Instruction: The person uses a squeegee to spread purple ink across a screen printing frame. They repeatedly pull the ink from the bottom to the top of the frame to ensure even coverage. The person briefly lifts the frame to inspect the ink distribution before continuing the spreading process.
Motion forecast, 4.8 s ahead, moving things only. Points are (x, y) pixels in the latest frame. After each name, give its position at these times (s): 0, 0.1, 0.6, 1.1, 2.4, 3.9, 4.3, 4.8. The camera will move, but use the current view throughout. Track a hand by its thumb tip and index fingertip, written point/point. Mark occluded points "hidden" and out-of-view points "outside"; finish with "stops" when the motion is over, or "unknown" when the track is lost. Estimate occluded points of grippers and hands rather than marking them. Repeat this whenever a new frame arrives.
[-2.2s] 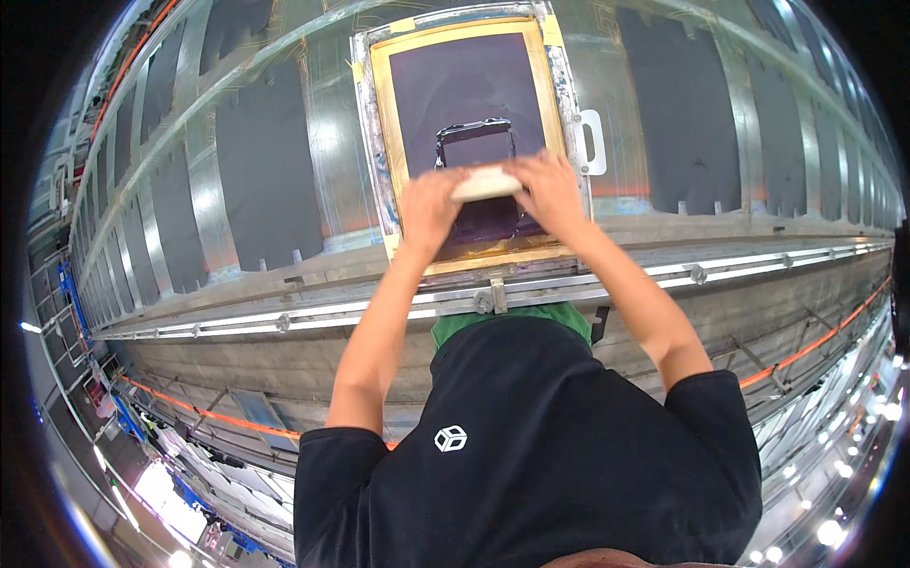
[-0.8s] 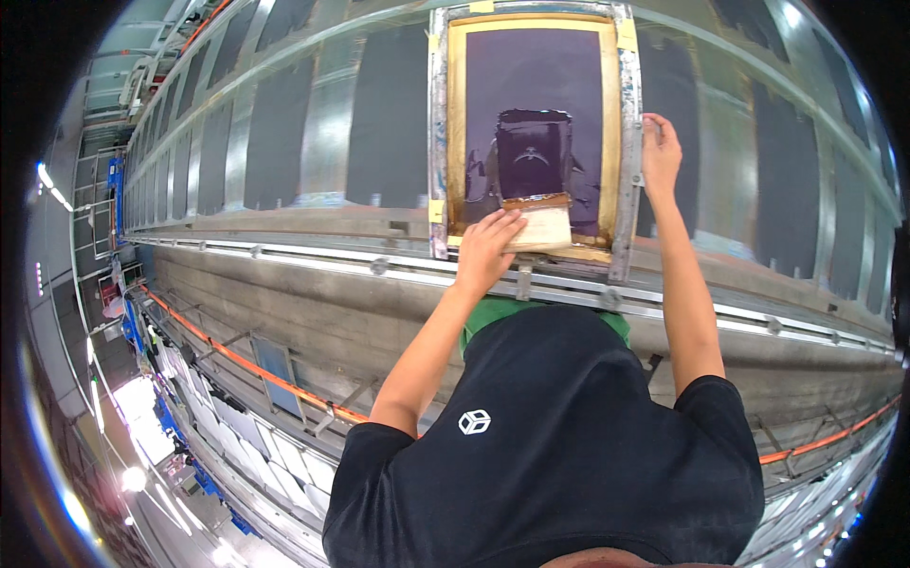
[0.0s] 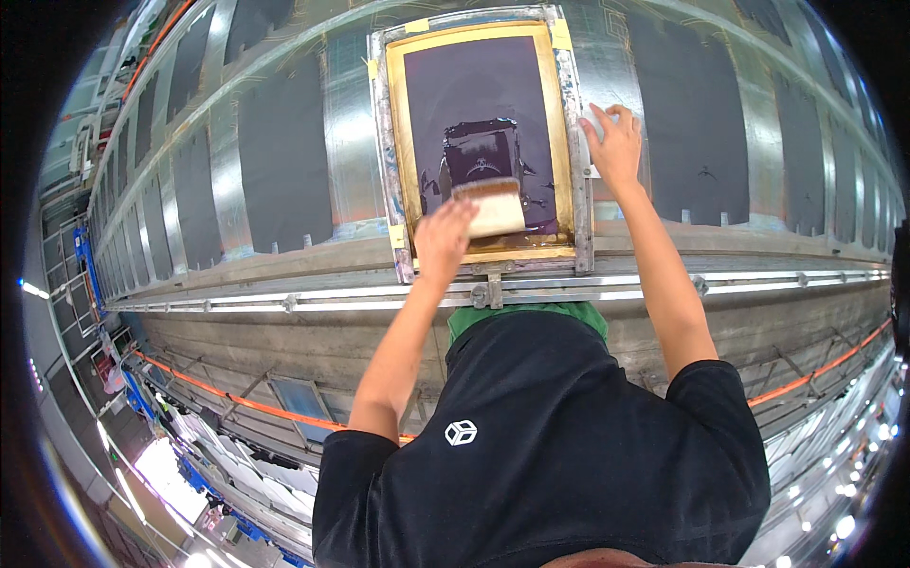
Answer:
wooden-handled squeegee: (489, 209) (485, 172) (491, 206) (491, 201) (482, 194) (309, 208) (300, 180) (300, 185)
screen printing frame: (478, 135) (478, 135) (478, 135) (478, 135) (474, 129) (293, 175) stops
left hand: (461, 229)/(475, 206) (457, 191)/(467, 169) (462, 217)/(475, 194) (462, 212)/(473, 190) (455, 222)/(465, 193) (298, 221)/(299, 206) (290, 194)/(291, 178) (290, 200)/(291, 185)
right hand: (576, 122)/(588, 103) (545, 142)/(554, 108) (527, 216)/(515, 191) (524, 212)/(514, 189) (589, 100)/(587, 90) (330, 220)/(319, 202) (323, 189)/(312, 173) (321, 196)/(311, 178)

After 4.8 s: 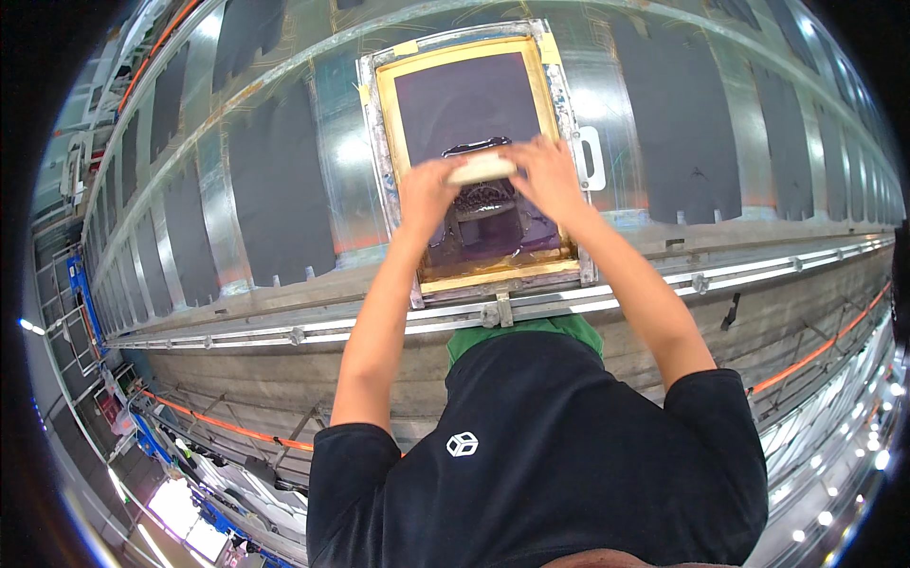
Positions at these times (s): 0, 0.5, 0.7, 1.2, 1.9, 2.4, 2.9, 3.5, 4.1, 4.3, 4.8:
wooden-handled squeegee: (481, 168) (489, 229) (465, 165) (457, 250) (326, 298) (290, 208) (295, 226) (295, 218) (302, 232) (295, 211) (274, 279)
screen printing frame: (475, 153) (475, 153) (472, 156) (426, 161) (296, 213) (289, 211) (289, 211) (289, 211) (295, 207) (308, 200) (253, 223)
left hand: (457, 186)/(464, 166) (460, 238)/(469, 218) (448, 186)/(451, 165) (434, 277)/(441, 250) (315, 319)/(313, 297) (282, 224)/(283, 206) (284, 240)/(285, 223) (284, 233)/(285, 217) (290, 250)/(291, 231) (284, 229)/(285, 209) (274, 302)/(263, 279)
right hand: (515, 183)/(505, 160) (524, 238)/(525, 213) (575, 146)/(586, 130) (544, 115)/(542, 108) (374, 164)/(383, 156) (308, 214)/(301, 191) (321, 230)/(305, 215) (321, 224)/(307, 207) (359, 217)/(363, 192) (380, 162)/(390, 151) (307, 167)/(316, 159)

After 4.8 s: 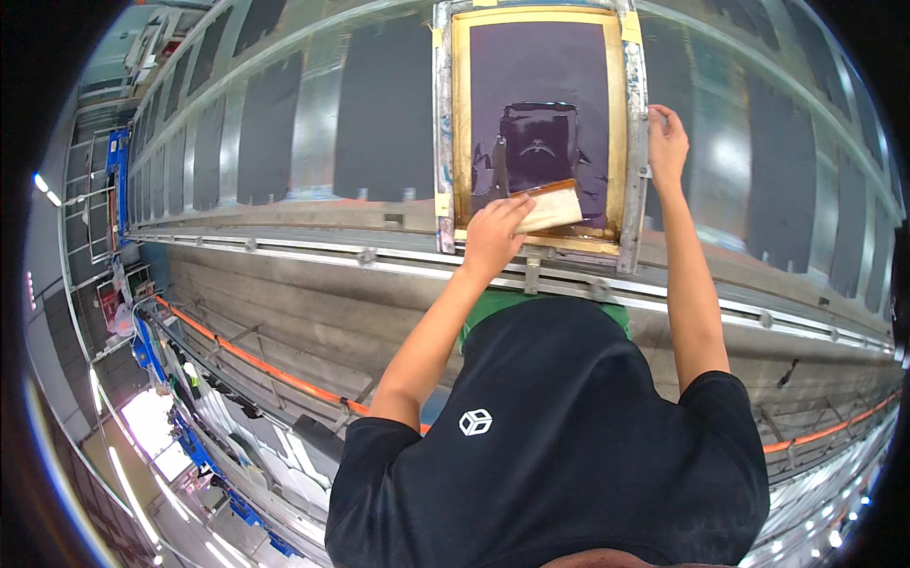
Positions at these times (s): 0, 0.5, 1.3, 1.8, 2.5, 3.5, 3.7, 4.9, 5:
wooden-handled squeegee: (545, 207) (410, 213) (406, 153) (407, 145) (405, 184) (364, 214) (305, 212) (279, 195) (277, 195)
screen printing frame: (539, 126) (403, 133) (403, 133) (403, 133) (403, 133) (376, 131) (312, 145) (279, 156) (279, 156)
left hand: (519, 236)/(531, 201) (388, 236)/(398, 210) (385, 166)/(394, 146) (384, 160)/(395, 141) (386, 189)/(396, 175) (346, 235)/(351, 210) (295, 233)/(296, 209) (270, 202)/(273, 189) (269, 199)/(271, 187)
right hand: (649, 111)/(649, 108) (501, 109)/(510, 107) (435, 164)/(426, 141) (432, 159)/(424, 139) (433, 199)/(426, 175) (472, 92)/(478, 88) (382, 114)/(387, 110) (292, 204)/(288, 187) (290, 202)/(284, 186)

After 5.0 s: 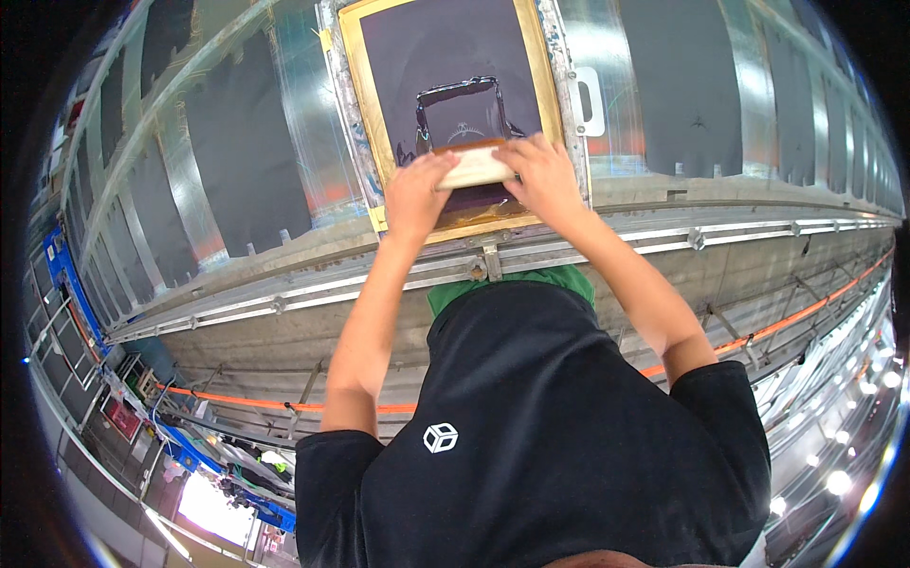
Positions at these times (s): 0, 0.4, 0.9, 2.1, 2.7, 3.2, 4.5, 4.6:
wooden-handled squeegee: (473, 163) (470, 149) (466, 129) (346, 218) (301, 250) (274, 192) (290, 230) (287, 227)
screen printing frame: (454, 101) (454, 101) (454, 101) (311, 137) (280, 159) (262, 168) stops
left hand: (442, 174)/(454, 152) (439, 165)/(451, 140) (438, 146)/(447, 122) (337, 247)/(330, 220) (290, 268)/(287, 249) (266, 210)/(264, 194) (278, 237)/(277, 220) (277, 238)/(277, 222)
right hand: (511, 171)/(496, 147) (508, 162)/(495, 138) (504, 141)/(492, 117) (426, 69)/(426, 63) (349, 113)/(359, 98) (301, 199)/(286, 182) (312, 235)/(298, 215) (312, 236)/(299, 215)

